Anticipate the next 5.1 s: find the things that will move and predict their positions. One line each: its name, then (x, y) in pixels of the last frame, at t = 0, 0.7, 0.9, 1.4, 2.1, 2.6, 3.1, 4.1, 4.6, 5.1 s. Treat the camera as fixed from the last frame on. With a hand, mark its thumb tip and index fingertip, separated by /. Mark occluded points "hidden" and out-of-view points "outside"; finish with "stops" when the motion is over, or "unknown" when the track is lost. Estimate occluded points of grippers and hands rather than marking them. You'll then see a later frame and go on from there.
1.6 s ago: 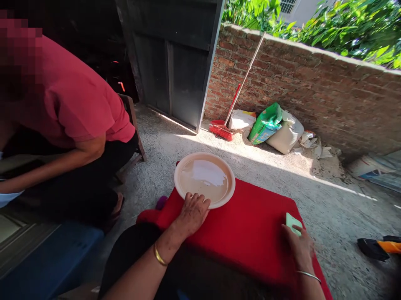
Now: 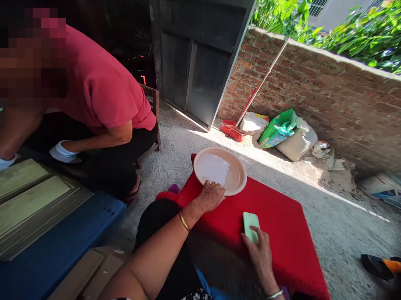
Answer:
light green scrub brush: (251, 227) (290, 262) (220, 256) (296, 269) (242, 229) (301, 249) (252, 228) (305, 240) (217, 225) (278, 248)
right hand: (246, 235)/(249, 230) (269, 263)/(273, 259) (225, 274)/(224, 257) (287, 277)/(290, 272) (239, 246)/(242, 232) (291, 248)/(294, 245) (246, 243)/(250, 236) (295, 233)/(299, 238) (216, 239)/(214, 229) (271, 253)/(275, 253)

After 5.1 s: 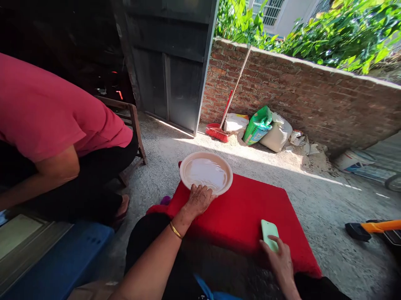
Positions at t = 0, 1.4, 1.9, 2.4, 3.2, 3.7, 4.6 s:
light green scrub brush: (270, 236) (299, 239) (248, 210) (291, 195) (251, 184) (242, 202) (221, 226)
left hand: (214, 196)/(210, 196) (214, 198)/(211, 195) (211, 200)/(210, 195) (205, 199)/(209, 196) (205, 198)/(209, 196) (211, 200)/(210, 194) (214, 197)/(210, 195)
right hand: (264, 242)/(269, 242) (289, 237)/(294, 239) (246, 219)/(247, 214) (281, 186)/(285, 189) (245, 186)/(248, 186) (237, 207)/(241, 204) (219, 241)/(219, 230)

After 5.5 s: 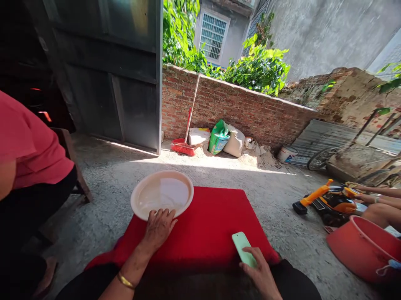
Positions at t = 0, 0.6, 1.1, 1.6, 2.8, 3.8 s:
light green scrub brush: (244, 250) (211, 242) (239, 238) (241, 247) (246, 241) (227, 219)
left hand: (173, 218)/(176, 212) (174, 218)/(175, 214) (177, 215)/(179, 206) (202, 247)/(206, 242) (189, 231)/(191, 224) (167, 218)/(162, 220)
right hand: (245, 258)/(244, 249) (210, 258)/(209, 247) (233, 243)/(236, 238) (236, 258)/(239, 250) (243, 244)/(247, 238) (220, 224)/(224, 222)

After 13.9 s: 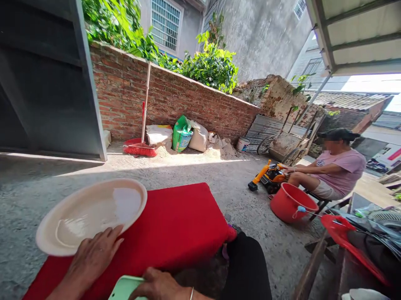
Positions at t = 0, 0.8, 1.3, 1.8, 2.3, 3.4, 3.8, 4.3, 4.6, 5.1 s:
light green scrub brush: (128, 292) (184, 243) (186, 253) (193, 219) (211, 222) (165, 261) (173, 279) (181, 239) outside (146, 260)
left hand: (113, 237)/(120, 229) (115, 237)/(119, 230) (114, 237)/(119, 230) (112, 237)/(118, 231) (111, 238)/(118, 230) (151, 267)/(165, 247) (172, 299)/(175, 257) (178, 258)/(180, 231) outside/(58, 291) (148, 276)/(144, 253)
right hand: outside/(128, 299) (183, 260)/(181, 247) (188, 268)/(184, 256) (190, 230)/(191, 221) (209, 230)/(210, 223) (168, 283)/(165, 265) (177, 289)/(175, 276) (209, 222)/(209, 221) (215, 218)/(213, 216) (213, 219)/(214, 217)

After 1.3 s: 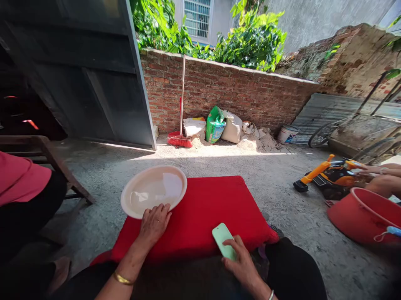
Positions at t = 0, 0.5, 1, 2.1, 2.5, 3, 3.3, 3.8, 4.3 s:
light green scrub brush: (225, 242) (230, 212) (251, 220) (206, 244) (213, 262) (219, 228) (132, 253) (190, 237) (222, 227)
left hand: (167, 212)/(170, 207) (166, 211)/(169, 207) (165, 212)/(169, 206) (195, 245)/(206, 232) (213, 279)/(215, 243) (217, 244)/(218, 220) (139, 261)/(137, 240) (193, 251)/(188, 230) (224, 240)/(218, 219)
right hand: (227, 257)/(223, 245) (228, 222)/(229, 213) (248, 227)/(249, 219) (210, 264)/(206, 247) (217, 273)/(216, 261) (249, 219)/(248, 217) (254, 216)/(252, 213) (253, 216)/(253, 214) unknown

